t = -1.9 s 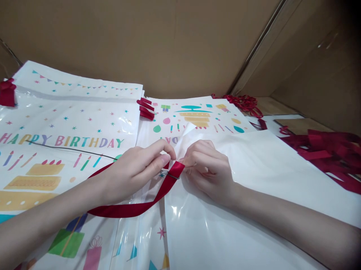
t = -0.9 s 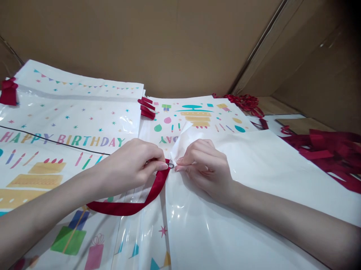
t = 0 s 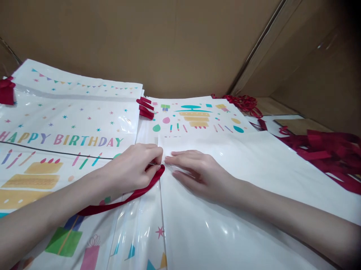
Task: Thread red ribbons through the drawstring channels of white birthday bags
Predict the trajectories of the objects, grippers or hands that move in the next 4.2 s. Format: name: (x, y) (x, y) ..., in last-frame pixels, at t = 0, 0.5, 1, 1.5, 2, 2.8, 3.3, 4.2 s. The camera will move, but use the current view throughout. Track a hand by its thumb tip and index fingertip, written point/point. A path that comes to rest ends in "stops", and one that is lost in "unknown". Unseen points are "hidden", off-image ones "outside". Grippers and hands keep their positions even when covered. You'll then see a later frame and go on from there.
white birthday bag: (243, 214) (234, 218) (234, 218) (234, 218) (234, 218) (234, 218) (234, 218) (188, 215)
red ribbon: (118, 203) (118, 202) (104, 198) (116, 174) (131, 166) (127, 162) (154, 173) (115, 171)
long metal threading needle: (82, 155) (89, 165) (86, 164) (108, 161) (102, 162) (111, 153) hidden hidden
left hand: (156, 165)/(156, 170) (159, 164)/(161, 170) (88, 165)/(87, 164) (112, 162)/(106, 167) (120, 165)/(110, 169) (68, 159)/(69, 160) (158, 169)/(157, 161) (168, 184)/(161, 160)
right hand: (175, 173)/(164, 166) (179, 183)/(164, 172) (180, 188)/(163, 176) (179, 196)/(162, 182) (176, 195)/(159, 173) (171, 194)/(157, 168) (169, 192)/(158, 163) (240, 157)/(232, 157)

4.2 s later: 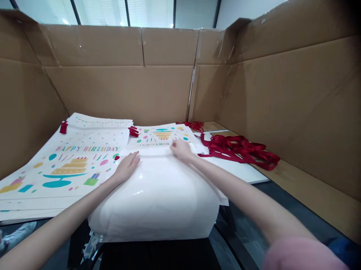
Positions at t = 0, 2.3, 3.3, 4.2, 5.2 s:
red ribbon: (117, 157) (210, 156) (207, 156) stops
long metal threading needle: hidden (187, 132) (167, 141) stops
left hand: (139, 158)/(139, 153) (140, 162)/(143, 161) stops
right hand: (173, 147)/(173, 149) (219, 122)/(217, 122) (209, 151)/(212, 154) (216, 154)/(216, 152) (219, 157)/(217, 153)

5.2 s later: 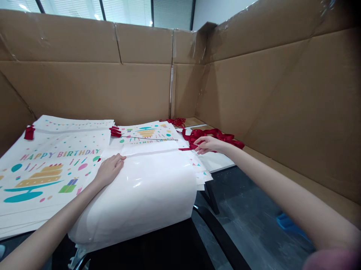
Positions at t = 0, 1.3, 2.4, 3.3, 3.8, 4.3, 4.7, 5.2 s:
left hand: (122, 161)/(125, 160) (122, 161)/(125, 158) (124, 162)/(127, 155) (103, 159)/(95, 163) unknown
right hand: (195, 149)/(194, 145) (189, 148)/(192, 144) (191, 151)/(194, 147) (192, 150)/(194, 147) (193, 151)/(194, 146) (192, 150)/(194, 147) (192, 151)/(194, 148) (176, 147)/(175, 145)

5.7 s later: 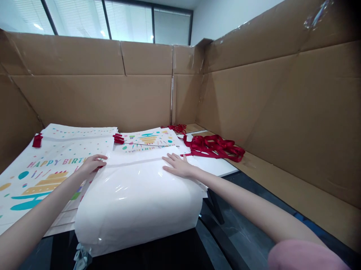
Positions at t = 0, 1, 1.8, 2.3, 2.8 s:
red ribbon: hidden hidden (211, 145) (184, 122) (117, 143)
right hand: (164, 167)/(163, 158) (159, 159)/(159, 153) (225, 148)/(222, 147) (224, 144)/(221, 143) (192, 134)/(192, 140)

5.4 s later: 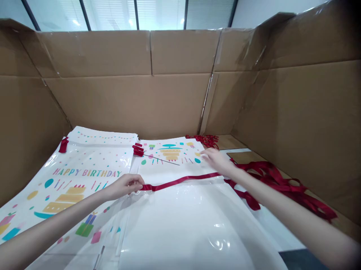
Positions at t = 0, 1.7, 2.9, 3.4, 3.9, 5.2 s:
red ribbon: (182, 180) (197, 172) (199, 173) (199, 172) (200, 173) (201, 183)
long metal threading needle: (157, 158) hidden (97, 197) (100, 197) (98, 195) (83, 191)
right hand: (205, 157)/(201, 157) (162, 173)/(163, 174) (161, 174)/(163, 169) (160, 172)/(159, 173) (159, 171)/(160, 175) (156, 174)/(160, 179)

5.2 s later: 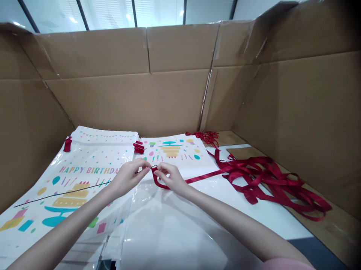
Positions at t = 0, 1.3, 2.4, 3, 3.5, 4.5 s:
red ribbon: (197, 178) (136, 174) (123, 193) (121, 195) (119, 196) (119, 197)
long metal threading needle: (87, 187) (44, 225) (84, 176) (96, 163) stops
left hand: (149, 168)/(151, 171) outside (126, 188)/(121, 190) (130, 181)/(125, 183) (129, 182)/(121, 182) (132, 178)/(127, 181)

